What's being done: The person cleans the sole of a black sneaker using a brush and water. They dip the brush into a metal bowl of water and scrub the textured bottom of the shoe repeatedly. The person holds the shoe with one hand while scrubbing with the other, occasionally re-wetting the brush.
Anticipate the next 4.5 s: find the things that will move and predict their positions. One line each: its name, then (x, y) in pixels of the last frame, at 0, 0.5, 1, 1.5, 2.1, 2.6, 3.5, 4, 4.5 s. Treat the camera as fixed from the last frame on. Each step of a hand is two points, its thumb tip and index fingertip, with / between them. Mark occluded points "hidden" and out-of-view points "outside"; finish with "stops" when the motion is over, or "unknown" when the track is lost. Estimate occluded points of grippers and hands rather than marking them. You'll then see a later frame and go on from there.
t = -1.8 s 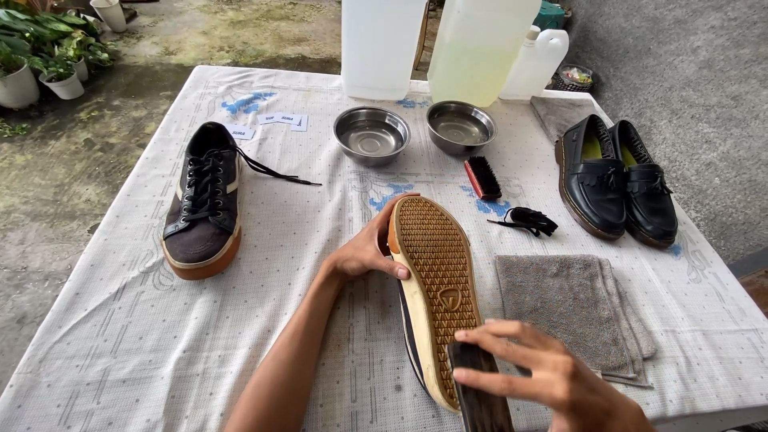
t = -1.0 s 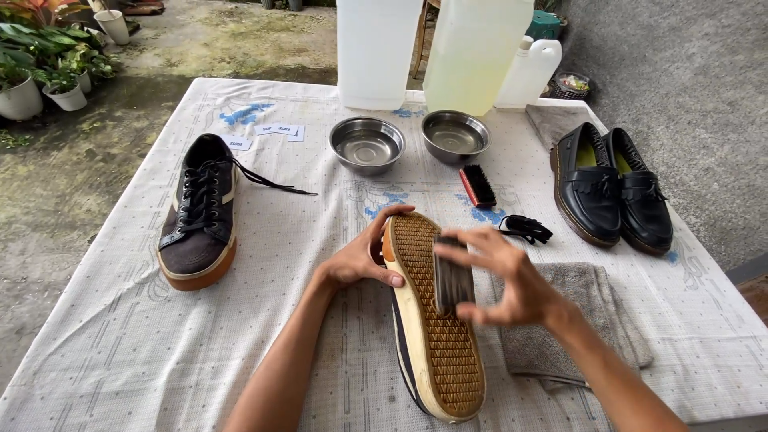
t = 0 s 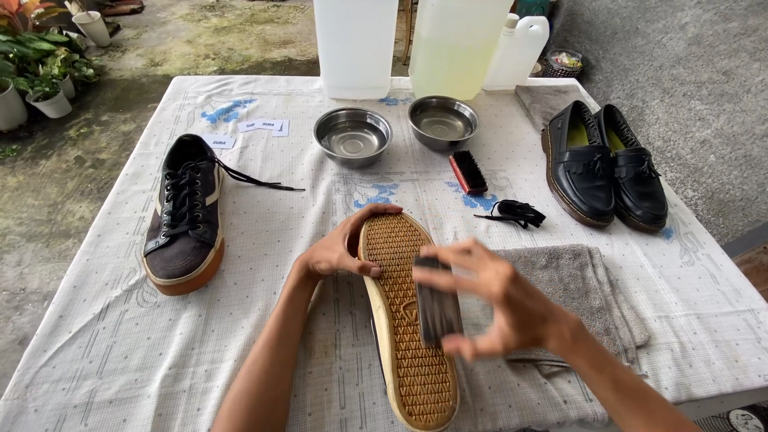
dark wooden scrub brush: (438, 300) (435, 275) (427, 269) (431, 310) (403, 282) (418, 240) (445, 353) (418, 316) (429, 261)
right hand: (439, 354)/(410, 280) (438, 317)/(415, 256) (432, 309)/(409, 248) (436, 353)/(411, 283) (401, 323)/(389, 251) (412, 271)/(410, 223) (459, 409)/(422, 327) (422, 363)/(396, 291) (424, 298)/(427, 245)

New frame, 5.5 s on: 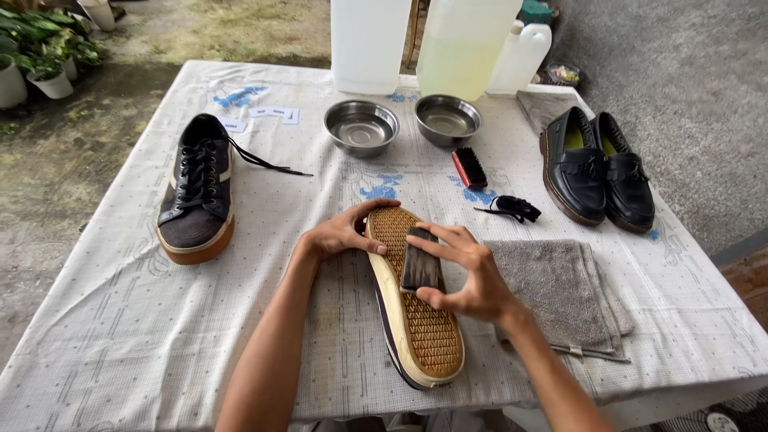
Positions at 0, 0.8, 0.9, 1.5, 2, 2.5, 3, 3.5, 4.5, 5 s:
black sneaker with tan textured sole: (414, 294) (408, 294) (408, 293) (399, 286) (411, 291) stops
dark wooden scrub brush: (421, 262) (453, 353) (447, 378) (433, 377) (425, 248) (471, 375) (453, 291) (441, 349) (413, 257) (434, 339)
right hand: (419, 299)/(409, 242) (453, 410)/(449, 324) outside/(436, 352) outside/(415, 354) (424, 279)/(414, 227) (481, 428)/(451, 352) (460, 329)/(446, 268) (448, 392)/(420, 328) (414, 296)/(402, 241) (435, 388)/(420, 310)

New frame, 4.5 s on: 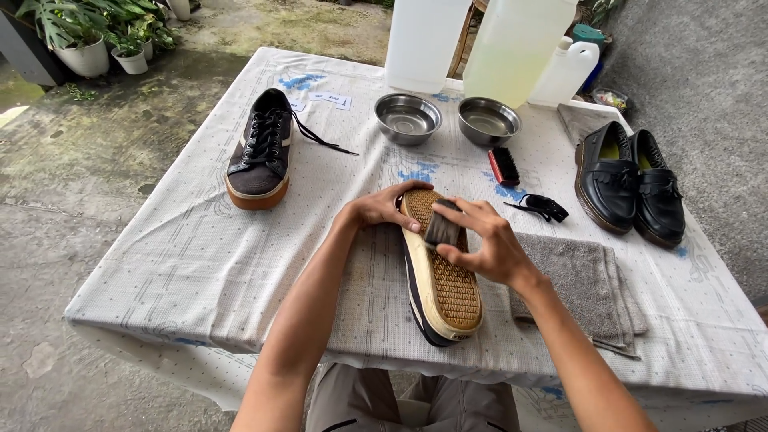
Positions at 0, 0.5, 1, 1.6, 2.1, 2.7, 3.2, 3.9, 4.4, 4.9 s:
black sneaker with tan textured sole: (439, 264) (434, 264) (436, 265) (442, 265) (447, 248) (443, 193) (443, 202) (449, 203) stops
dark wooden scrub brush: (444, 224) (456, 287) (457, 266) (446, 204) (472, 195) (458, 200) (461, 194) (457, 189) (445, 202) (483, 182)
left hand: (418, 226)/(430, 182) (414, 228)/(431, 187) (418, 227)/(431, 181) (418, 230)/(427, 181) (422, 228)/(430, 160) (406, 210)/(405, 148) (401, 234)/(406, 165) (417, 248)/(424, 177) (411, 257)/(429, 182) (412, 258)/(428, 181)
right hand: (441, 256)/(435, 211) (452, 327)/(446, 262) (444, 299)/(448, 247) (440, 224)/(440, 188) (463, 219)/(467, 180) (445, 232)/(454, 188) (441, 225)/(457, 180) (440, 216)/(457, 172) (428, 230)/(442, 184) (462, 206)/(489, 165)

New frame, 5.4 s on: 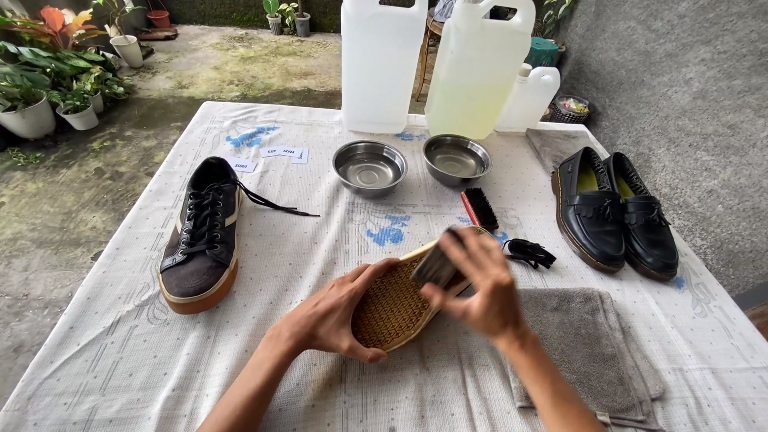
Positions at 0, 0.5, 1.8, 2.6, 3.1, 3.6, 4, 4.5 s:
dark wooden scrub brush: (439, 260) (423, 265) (430, 262) (491, 238) (479, 243) (417, 294) (469, 250) (479, 246)
right hand: (425, 293)/(441, 238) (404, 296)/(428, 240) (410, 293)/(435, 239) (469, 255)/(503, 220) (457, 264)/(487, 225) (404, 334)/(413, 272) (447, 277)/(474, 229) (459, 271)/(488, 228)

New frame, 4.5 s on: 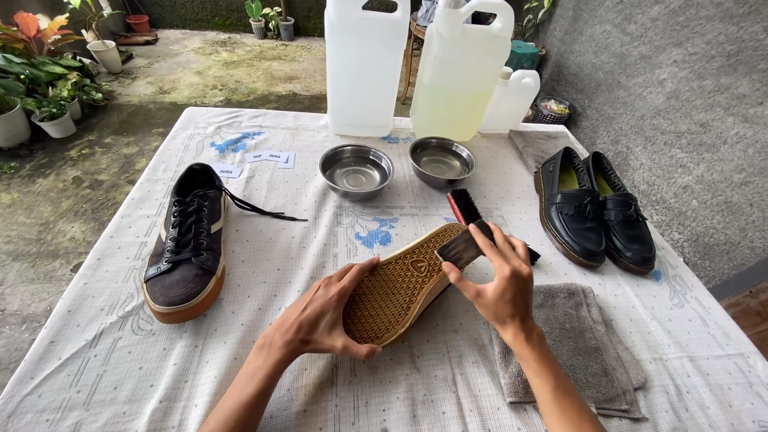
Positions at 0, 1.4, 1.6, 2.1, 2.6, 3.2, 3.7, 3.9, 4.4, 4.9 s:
dark wooden scrub brush: (464, 245) (402, 295) (417, 281) (399, 308) (472, 235) (404, 301) (460, 239) (403, 285) (453, 235) (410, 253)
left hand: (383, 358)/(378, 256) (381, 348)/(372, 254) (383, 352)/(372, 253) (378, 357)/(373, 257) (377, 356)/(371, 254) (382, 352)/(373, 252) (383, 356)/(372, 251) (381, 354)/(375, 254) (379, 361)/(374, 253) (362, 369)/(373, 254)
right hand: (446, 270)/(473, 227) (388, 335)/(401, 270) (401, 314)/(418, 257) (380, 353)/(396, 289) (451, 257)/(478, 220) (386, 341)/(405, 278) (437, 260)/(466, 218) (383, 317)/(405, 261) (434, 257)/(456, 215) (389, 278)/(416, 232)

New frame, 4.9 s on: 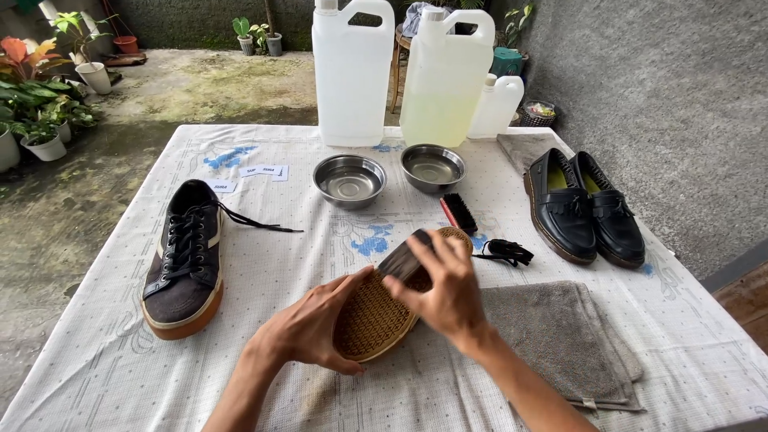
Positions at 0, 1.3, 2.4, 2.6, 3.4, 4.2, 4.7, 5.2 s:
dark wooden scrub brush: (404, 258) (363, 321) (374, 341) (412, 298) (398, 305) (365, 303) (455, 223) (386, 278)
right hand: (384, 284)/(409, 238) (345, 362)/(365, 295) (357, 386)/(373, 317) (393, 333)/(412, 273) (384, 347)/(399, 281) (346, 335)/(366, 273) (431, 238)/(462, 208) (365, 308)/(388, 255)

